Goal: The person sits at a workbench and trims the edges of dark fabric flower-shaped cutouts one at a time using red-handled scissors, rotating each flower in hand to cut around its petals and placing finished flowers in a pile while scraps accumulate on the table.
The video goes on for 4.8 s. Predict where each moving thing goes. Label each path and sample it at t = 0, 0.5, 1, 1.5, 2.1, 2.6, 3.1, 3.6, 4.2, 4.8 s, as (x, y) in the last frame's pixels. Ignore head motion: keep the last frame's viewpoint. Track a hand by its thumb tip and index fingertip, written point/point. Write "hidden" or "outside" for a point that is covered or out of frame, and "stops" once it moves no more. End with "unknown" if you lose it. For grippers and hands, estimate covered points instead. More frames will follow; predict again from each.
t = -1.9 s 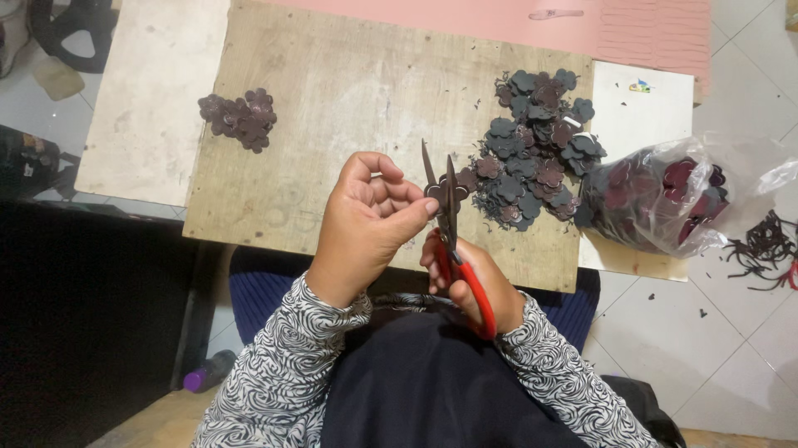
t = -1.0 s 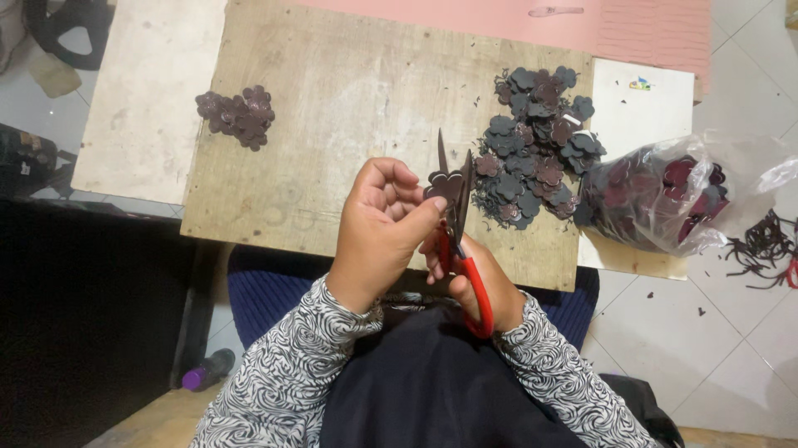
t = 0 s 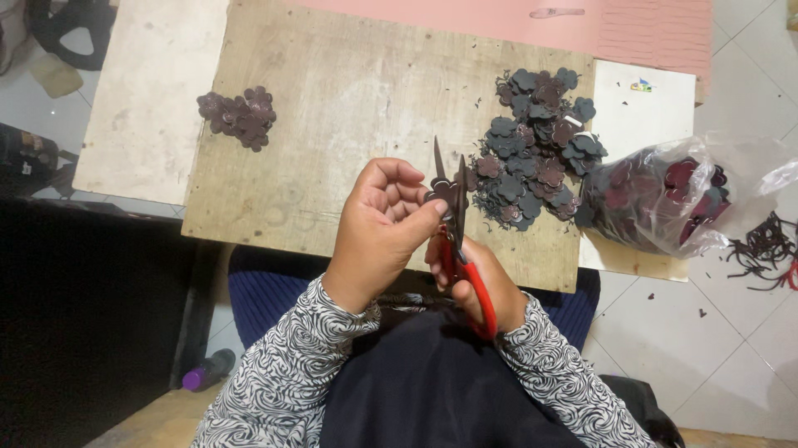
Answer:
red-handled scissors: (456, 241) (459, 245) (461, 245) (462, 240) (466, 240) (465, 239) (487, 216) (454, 237) stops
dark brown flower cutout: (444, 195) (447, 204) (448, 205) (451, 209) (457, 210) (459, 209) (432, 195) (427, 182) (440, 190) (449, 193)
left hand: (438, 206)/(420, 178) (442, 214)/(434, 208) (445, 211)/(439, 209) (448, 214)/(442, 207) (454, 215)/(446, 218) (455, 214)/(447, 214) (432, 205)/(434, 192) (424, 197)/(428, 169) (431, 199)/(429, 184) (438, 203)/(434, 193)
right hand: (463, 290)/(430, 261) (470, 293)/(423, 251) (471, 289)/(428, 259) (468, 280)/(428, 246) (469, 284)/(434, 254) (470, 280)/(437, 261) (492, 256)/(448, 229) (453, 282)/(425, 242) (455, 293)/(420, 250) (460, 292)/(424, 245)

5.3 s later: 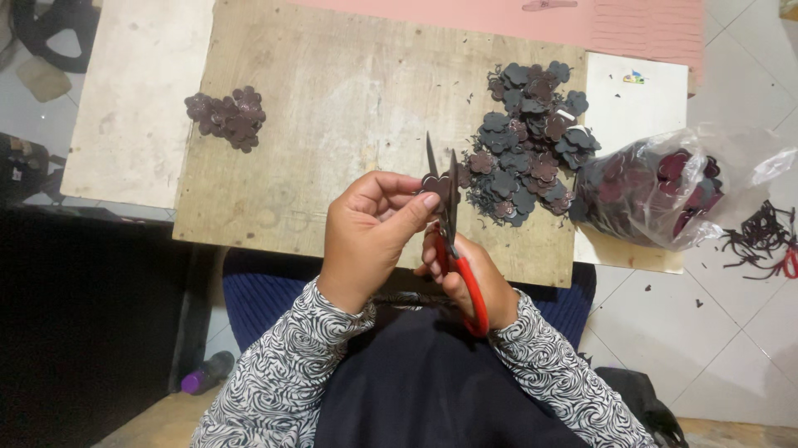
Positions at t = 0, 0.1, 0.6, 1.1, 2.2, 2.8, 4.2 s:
red-handled scissors: (448, 238) (447, 237) (452, 233) (441, 238) (438, 239) (438, 239) (520, 198)
dark brown flower cutout: (436, 189) (435, 188) (442, 185) (424, 176) (426, 189) (427, 192) (445, 198)
left hand: (426, 201)/(422, 189) (425, 199)/(421, 188) (440, 209)/(441, 213) (413, 192)/(414, 195) (410, 202)/(411, 205) (412, 204)/(413, 207) (431, 212)/(426, 206)
right hand: (454, 280)/(418, 246) (454, 279)/(418, 243) (458, 271)/(433, 257) (451, 279)/(416, 241) (444, 278)/(425, 266) (441, 274)/(424, 267) (455, 215)/(460, 203)

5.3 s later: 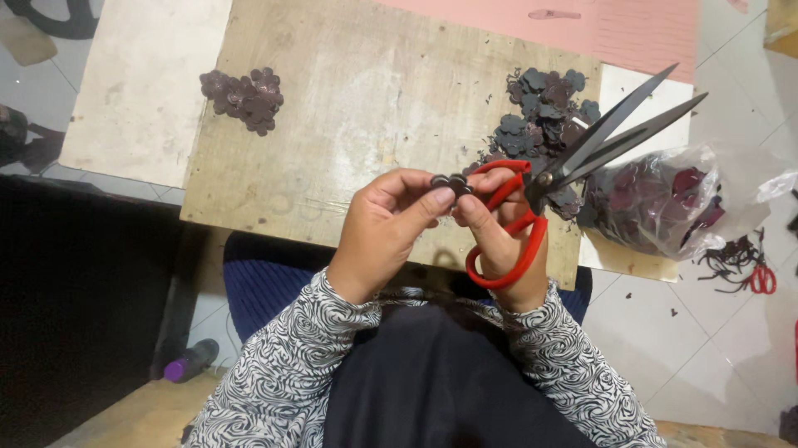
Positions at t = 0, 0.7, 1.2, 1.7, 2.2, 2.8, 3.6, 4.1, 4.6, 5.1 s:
red-handled scissors: (541, 185) (473, 223) (461, 242) (460, 247) (458, 247) (456, 242) stops
dark brown flower cutout: (450, 185) (422, 168) (450, 188) (455, 200) (450, 197) (451, 196) (451, 195) stops
left hand: (443, 195)/(449, 189) (412, 177)/(419, 168) (436, 195)/(441, 177) (436, 206)/(415, 179) (430, 204)/(409, 180) (433, 203)/(405, 186) (438, 205)/(429, 192) (441, 204)/(429, 202) (443, 204)/(430, 201) (441, 201)/(429, 193)
right hand: (468, 203)/(483, 186) (437, 263)/(432, 236) (436, 283)/(427, 246) (443, 290)/(434, 263) (462, 294)/(429, 266) (466, 286)/(441, 272) (467, 285)/(426, 257) (464, 289)/(428, 234) (466, 285)/(431, 256) (464, 279)/(437, 258)

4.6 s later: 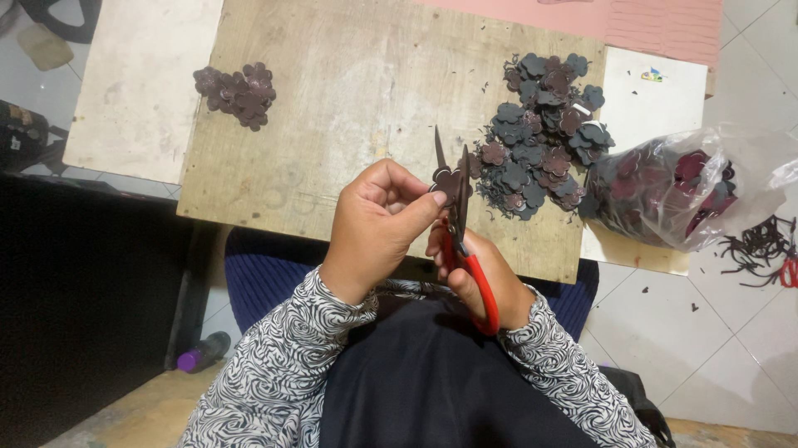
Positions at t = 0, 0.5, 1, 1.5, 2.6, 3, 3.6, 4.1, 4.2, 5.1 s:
red-handled scissors: (456, 235) (456, 232) (457, 236) (466, 237) (468, 233) (481, 202) (496, 196) (505, 195) (507, 191) (480, 186)
dark brown flower cutout: (448, 185) (446, 182) (449, 192) (455, 195) (456, 197) (426, 180) (391, 168) (401, 159) (403, 159) (392, 157)
left hand: (436, 196)/(423, 193) (434, 193)/(421, 185) (438, 196)/(435, 193) (449, 211)/(447, 194) (450, 208)/(442, 207) (423, 184)/(423, 170) (390, 172)/(393, 167) (378, 161)/(402, 152) (384, 163)/(407, 148) (371, 154)/(395, 149)
right hand: (458, 279)/(428, 249) (456, 273)/(434, 252) (461, 275)/(429, 250) (472, 277)/(430, 242) (467, 266)/(441, 250) (478, 228)/(454, 224) (493, 208)/(463, 222) (496, 208)/(473, 218) (496, 205)/(475, 215) (490, 179)/(465, 209)

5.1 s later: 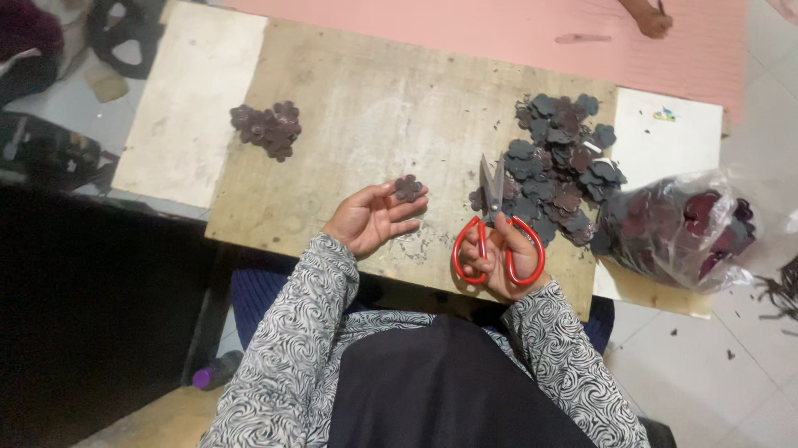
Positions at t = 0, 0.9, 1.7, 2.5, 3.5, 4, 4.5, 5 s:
red-handled scissors: (493, 218) (494, 214) (501, 215) (503, 210) (502, 214) (547, 201) (570, 183) (559, 214)
dark brown flower cutout: (408, 188) (411, 190) (416, 194) (417, 192) (462, 175) (452, 202) (449, 214) (441, 208)
left hand: (387, 184)/(411, 180) (389, 185)/(416, 183) (396, 190)/(423, 188) (399, 189)/(422, 185) (448, 186)/(453, 184) (437, 220)/(430, 223) (426, 229)/(428, 211) (432, 220)/(429, 216)
right hand: (503, 212)/(477, 241) (506, 208)/(473, 235) (514, 212)/(483, 236) (516, 211)/(485, 233) (514, 212)/(485, 237) (502, 235)/(493, 221) (473, 215)/(493, 197) (475, 233)/(491, 214)

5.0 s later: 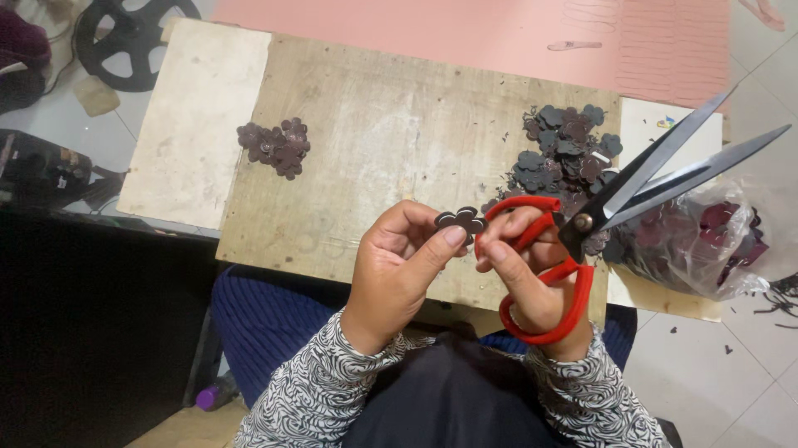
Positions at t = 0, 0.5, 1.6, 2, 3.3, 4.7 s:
red-handled scissors: (579, 228) (590, 218) (478, 284) (479, 282) (487, 276) (480, 266)
dark brown flower cutout: (461, 224) (473, 234) (464, 230) (465, 231) (475, 251) (463, 237)
left hand: (453, 236)/(449, 233) (466, 250)/(467, 236) (458, 245)/(438, 202) (459, 246)/(443, 208) (472, 255)/(466, 250) (459, 242)/(460, 233)
right hand: (494, 248)/(509, 228) (499, 239)/(517, 225) (447, 340)/(439, 268) (456, 327)/(443, 266) (495, 327)/(455, 297) (482, 298)/(454, 293)

